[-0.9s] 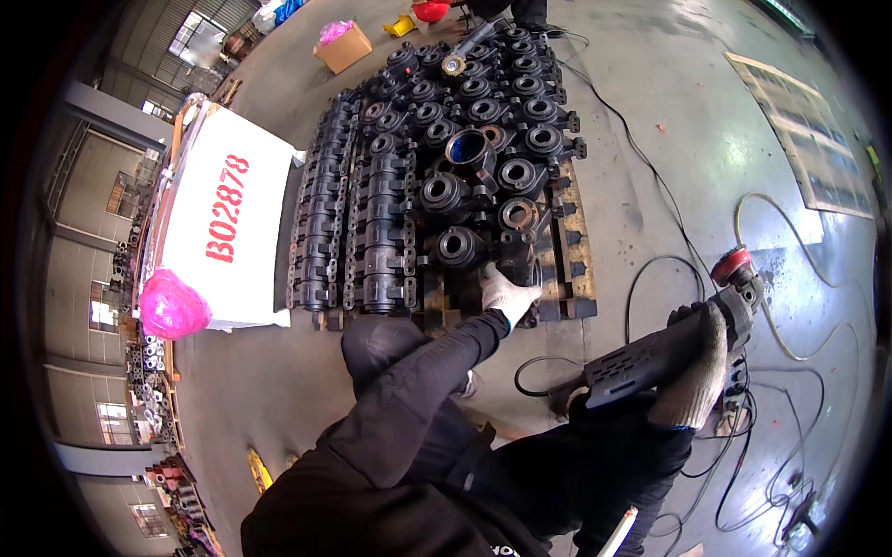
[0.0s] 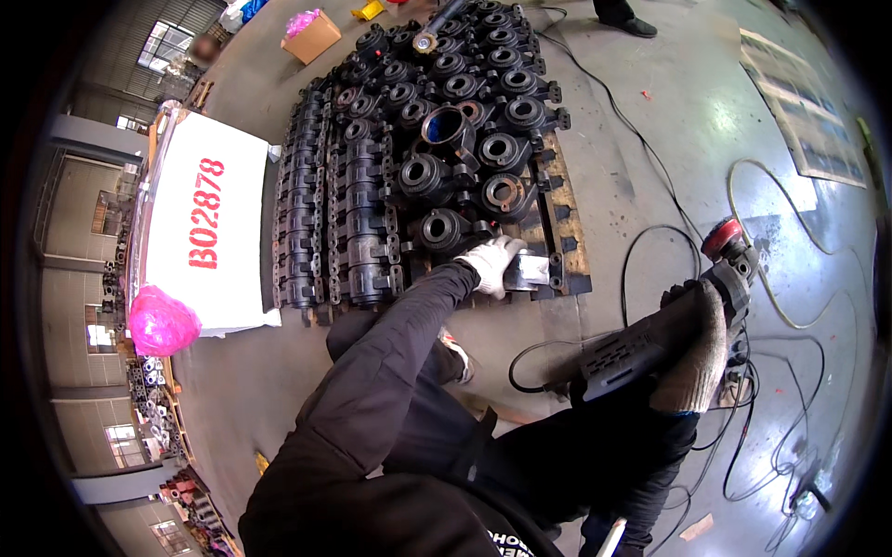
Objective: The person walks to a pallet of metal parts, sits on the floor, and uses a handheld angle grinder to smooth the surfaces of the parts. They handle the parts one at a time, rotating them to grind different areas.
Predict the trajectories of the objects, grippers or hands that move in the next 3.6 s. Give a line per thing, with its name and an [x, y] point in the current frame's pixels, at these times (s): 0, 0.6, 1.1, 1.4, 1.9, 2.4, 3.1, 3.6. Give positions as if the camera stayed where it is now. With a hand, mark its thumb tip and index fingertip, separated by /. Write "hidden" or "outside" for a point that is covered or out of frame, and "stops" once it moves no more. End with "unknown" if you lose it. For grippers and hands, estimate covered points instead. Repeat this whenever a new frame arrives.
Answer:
angle grinder with red cup brush: [676, 320] [647, 315] [592, 308] [575, 310] [569, 300] [550, 302] [562, 296] [559, 291]
left hand: [501, 296]/[521, 246] [595, 400]/[603, 340] [595, 380]/[577, 344] [579, 376]/[561, 342] [570, 372]/[555, 344] [574, 365]/[564, 344] [587, 357]/[572, 340] [582, 355]/[569, 339]
right hand: [707, 289]/[698, 287] [655, 292]/[699, 277] [570, 299]/[626, 274] [554, 291]/[610, 274] [553, 284]/[603, 273] [518, 294]/[561, 266] [535, 282]/[579, 261] [536, 277]/[577, 258]

